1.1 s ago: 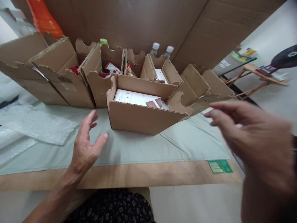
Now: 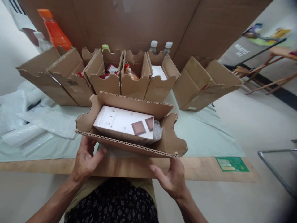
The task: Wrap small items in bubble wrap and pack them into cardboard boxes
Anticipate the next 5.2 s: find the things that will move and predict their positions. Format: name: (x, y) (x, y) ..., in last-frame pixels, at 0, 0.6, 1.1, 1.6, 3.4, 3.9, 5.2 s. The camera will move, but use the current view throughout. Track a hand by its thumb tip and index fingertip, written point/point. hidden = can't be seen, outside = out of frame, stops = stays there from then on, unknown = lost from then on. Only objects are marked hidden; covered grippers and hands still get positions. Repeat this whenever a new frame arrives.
open cardboard box with white carton: (130, 128) (175, 140) (187, 116) (197, 96) (185, 84) stops
open cardboard box with white carton: (160, 77) (160, 77) (160, 77) (160, 77) (204, 154) (137, 107) (138, 100)
left hand: (106, 148)/(97, 129) (140, 140)/(132, 118) (159, 145)/(163, 126) (159, 145)/(165, 132) (153, 151)/(145, 123) (115, 125)/(107, 111) (110, 126)/(101, 108)

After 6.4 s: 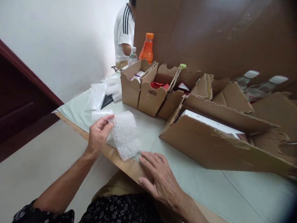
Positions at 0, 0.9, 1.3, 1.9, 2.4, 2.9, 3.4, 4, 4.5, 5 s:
bubble wrap strip: (125, 134) (129, 131) (112, 116) (114, 119) (117, 124) (119, 122) (113, 127) stops
bubble wrap strip: (100, 115) (103, 120) (106, 123) (114, 130) (176, 170) (196, 181) (197, 183) (202, 192) (194, 198) (216, 219)
left hand: (113, 121)/(114, 115) (101, 114)/(103, 111) unknown
right hand: (140, 175)/(138, 159) (136, 137)/(134, 135) (116, 109)/(117, 103) (131, 145)/(137, 146) (202, 181)/(197, 171) (227, 202)/(217, 190) (238, 201)/(238, 194) outside outside (285, 201)/(281, 175)

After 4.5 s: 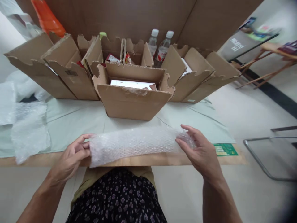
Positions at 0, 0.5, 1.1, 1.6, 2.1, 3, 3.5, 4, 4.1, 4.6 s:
bubble wrap strip: (138, 144) (155, 147) (166, 145) (168, 139) (167, 138) (167, 136) (164, 137) (159, 148) (162, 151) (154, 148)
left hand: (93, 149)/(96, 135) (138, 162)/(133, 147) (145, 166)/(142, 145) (152, 148)/(151, 132) (153, 151)/(156, 138) (156, 150)/(159, 140) (155, 140)/(156, 133) (163, 147)/(156, 136) (160, 148)/(155, 138) (153, 145)/(148, 143)
right hand: (178, 137)/(180, 126) (182, 113)/(179, 100) (167, 169)/(162, 162) (172, 159)/(170, 154) (163, 166)/(161, 158) (170, 157)/(165, 151) (169, 154)/(167, 147) (173, 155)/(170, 149) (179, 154)/(176, 143) (162, 156)/(163, 147)

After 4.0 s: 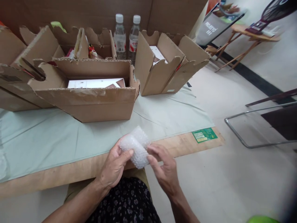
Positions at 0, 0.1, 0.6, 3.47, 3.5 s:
open cardboard box with white carton: (92, 92) (92, 92) (92, 92) (71, 133) (68, 126)
bubble wrap strip: (135, 147) (137, 151) (129, 149) (127, 126) (122, 118)
left hand: (136, 147)/(133, 135) (133, 149)/(132, 137) (125, 148)/(124, 145) (69, 157)/(56, 141) (69, 154)/(53, 136)
right hand: (150, 153)/(147, 146) (155, 151)/(153, 138) (139, 157)/(138, 147) (125, 141)/(129, 120) (124, 137)/(128, 117)

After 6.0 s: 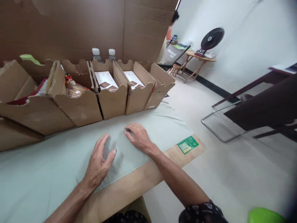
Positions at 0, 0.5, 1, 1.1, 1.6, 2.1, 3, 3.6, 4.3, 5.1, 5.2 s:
open cardboard box with snack bag: (77, 93) (77, 93) (77, 93) (77, 93) (59, 109) (124, 164) (54, 127) stops
bubble wrap strip: outside outside outside outside outside outside outside outside (101, 178) (96, 178) (94, 177)
left hand: (113, 147)/(108, 135) (115, 152)/(118, 141) (130, 201)/(129, 175) (127, 207)/(129, 191) outside/(82, 212) (80, 187)/(61, 159) (43, 194)/(44, 171) outside outside/(97, 216) (75, 203)/(76, 184) (78, 206)/(75, 189)

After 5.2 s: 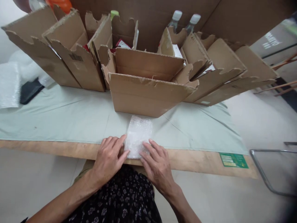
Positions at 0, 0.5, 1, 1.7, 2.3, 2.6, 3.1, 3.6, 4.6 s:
open cardboard box with snack bag: (146, 84) (146, 84) (146, 84) (146, 84) (148, 79) (144, 83) (147, 78) (171, 109) (133, 95)
bubble wrap strip: (138, 138) (140, 137) (140, 137) (147, 152) outside (124, 70) (123, 72) (138, 104) (122, 111)
left hand: (126, 149)/(128, 137) (128, 140)/(131, 135) (131, 134)/(133, 130) (140, 154)/(144, 129) (118, 98)/(123, 91) (119, 100)/(123, 93) (116, 93)/(94, 65) (136, 137)/(132, 115) (141, 156)/(133, 131)
right hand: (145, 159)/(140, 156) (146, 154)/(143, 149) (144, 147)/(142, 140) (147, 156)/(147, 139) (245, 35)/(255, 14) (134, 71)/(131, 74) (225, 75)/(227, 66) (191, 129)/(193, 119) (163, 86)/(163, 75)

